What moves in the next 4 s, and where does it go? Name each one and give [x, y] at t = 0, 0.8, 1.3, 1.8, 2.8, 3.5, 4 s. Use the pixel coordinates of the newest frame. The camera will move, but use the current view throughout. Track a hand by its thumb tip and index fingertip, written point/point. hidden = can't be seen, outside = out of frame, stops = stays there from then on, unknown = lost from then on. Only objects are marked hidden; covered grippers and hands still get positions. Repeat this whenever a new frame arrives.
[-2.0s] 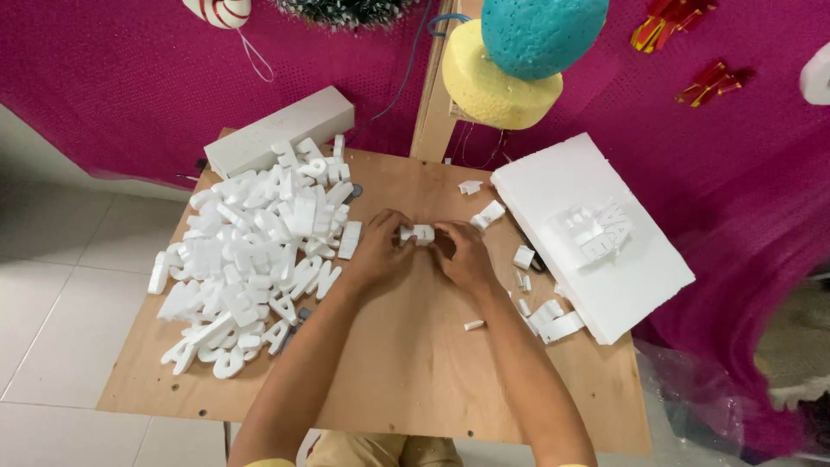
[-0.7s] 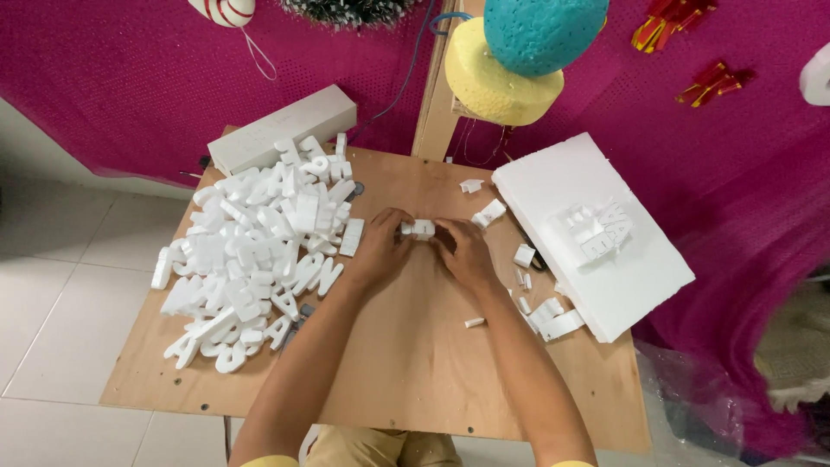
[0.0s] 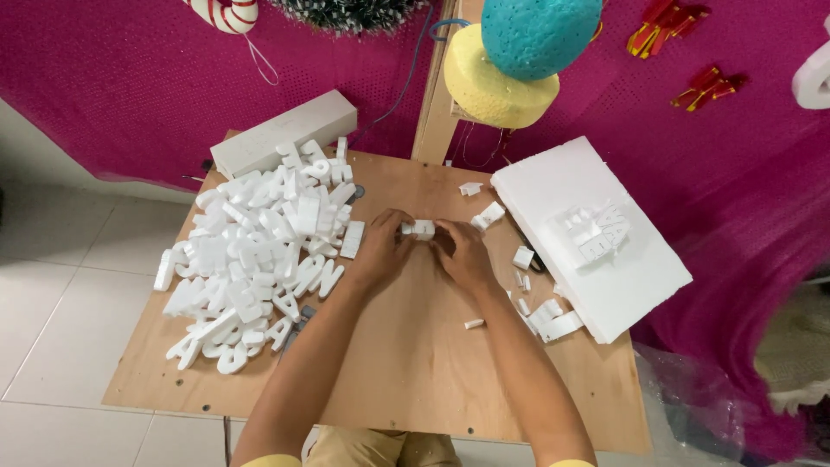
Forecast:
white foam letter E block: [420, 230] [420, 227] [421, 227] [418, 225] [438, 263] [443, 266] [445, 271]
left hand: [413, 237]/[413, 224] [412, 235]/[412, 224] [412, 234]/[412, 222] [409, 232]/[408, 221] [438, 283]/[427, 263] [434, 274]/[434, 257] [438, 278]/[439, 259]
right hand: [435, 245]/[434, 221] [435, 245]/[434, 223] [435, 244]/[434, 221] [451, 247]/[438, 217] [451, 266]/[452, 247] [451, 272]/[452, 255] [451, 276]/[451, 260]

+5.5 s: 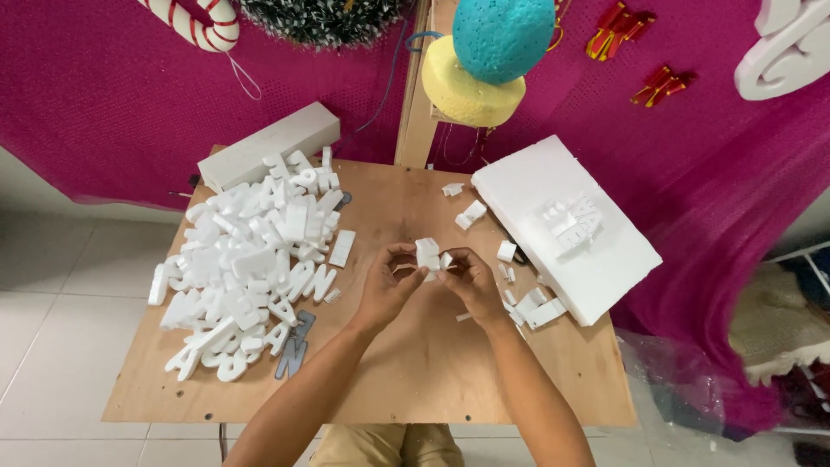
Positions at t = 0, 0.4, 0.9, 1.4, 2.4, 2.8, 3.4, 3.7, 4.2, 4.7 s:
white foam letter E block: [427, 256] [428, 257] [421, 258] [425, 260] [391, 239] [397, 238] stops
small white foam offcut: [446, 261] [443, 265] [495, 248] [493, 251] [489, 258] stops
left hand: [428, 272]/[413, 249] [430, 273]/[415, 251] [419, 269]/[408, 243] [423, 274]/[415, 249] [394, 248]/[382, 233] [400, 245]/[388, 229] stops
right hand: [437, 276]/[444, 260] [437, 276]/[444, 260] [501, 265]/[499, 246] [452, 265]/[454, 254] [438, 269]/[440, 259] stops

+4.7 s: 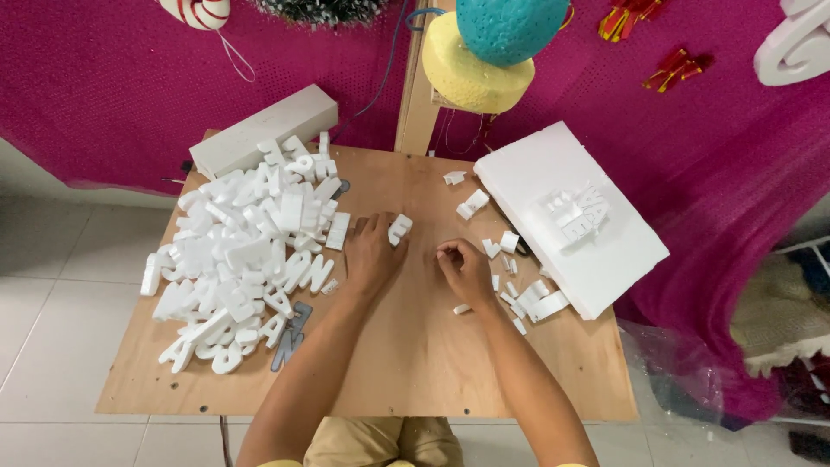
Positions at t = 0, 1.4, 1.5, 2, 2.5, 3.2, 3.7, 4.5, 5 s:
white foam letter E block: [399, 228] [405, 234] [407, 235] [426, 261] [436, 265] [430, 265] [447, 257] [443, 237] [426, 226]
left hand: [402, 237]/[391, 219] [408, 243]/[400, 222] [410, 244]/[401, 223] [428, 267]/[428, 248] [434, 275]/[437, 255] [431, 272]/[432, 248] [440, 278]/[439, 253] [376, 232]/[375, 215] [373, 219]/[382, 204]
right hand: [439, 253]/[439, 249] [440, 253]/[439, 249] [439, 254]/[439, 250] [451, 244]/[447, 241] [453, 260]/[443, 248] [464, 242]/[473, 213] [459, 245]/[457, 234] [453, 228]/[458, 218] [441, 219]/[447, 205]

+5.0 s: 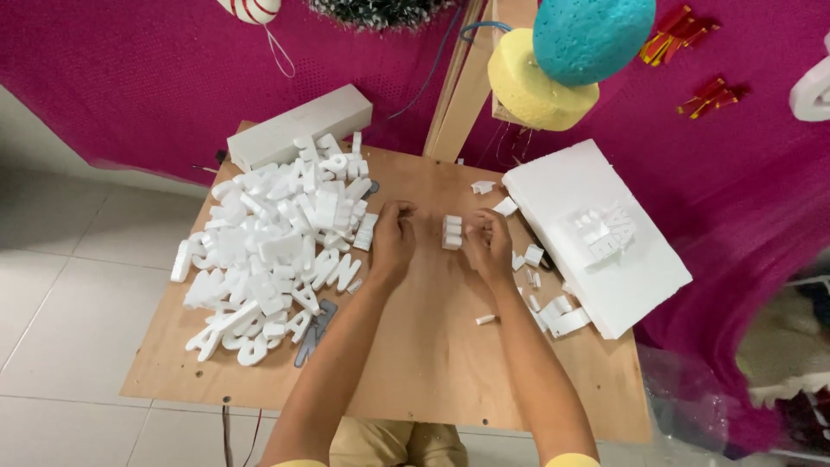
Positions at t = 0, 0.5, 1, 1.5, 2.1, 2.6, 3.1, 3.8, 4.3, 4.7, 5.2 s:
white foam letter E block: [453, 232] [454, 219] [441, 204] [441, 210] [440, 213] [439, 214] stops
left hand: [401, 221]/[412, 208] [406, 210]/[416, 199] [430, 199]/[432, 189] [435, 204]/[437, 194] [440, 208]/[439, 196] [438, 209]/[438, 196] [433, 211]/[433, 196] [431, 215]/[434, 199] [432, 217]/[432, 202] [430, 216]/[432, 202] [423, 214]/[434, 205]
right hand: [468, 226]/[475, 213] [454, 235]/[457, 215] [449, 209]/[448, 193] [449, 215]/[447, 201] [451, 212]/[448, 196] [451, 215]/[447, 197] [450, 217]/[448, 198] [453, 214]/[448, 200] [453, 213]/[448, 200] [454, 212]/[448, 201] [459, 224]/[448, 203]

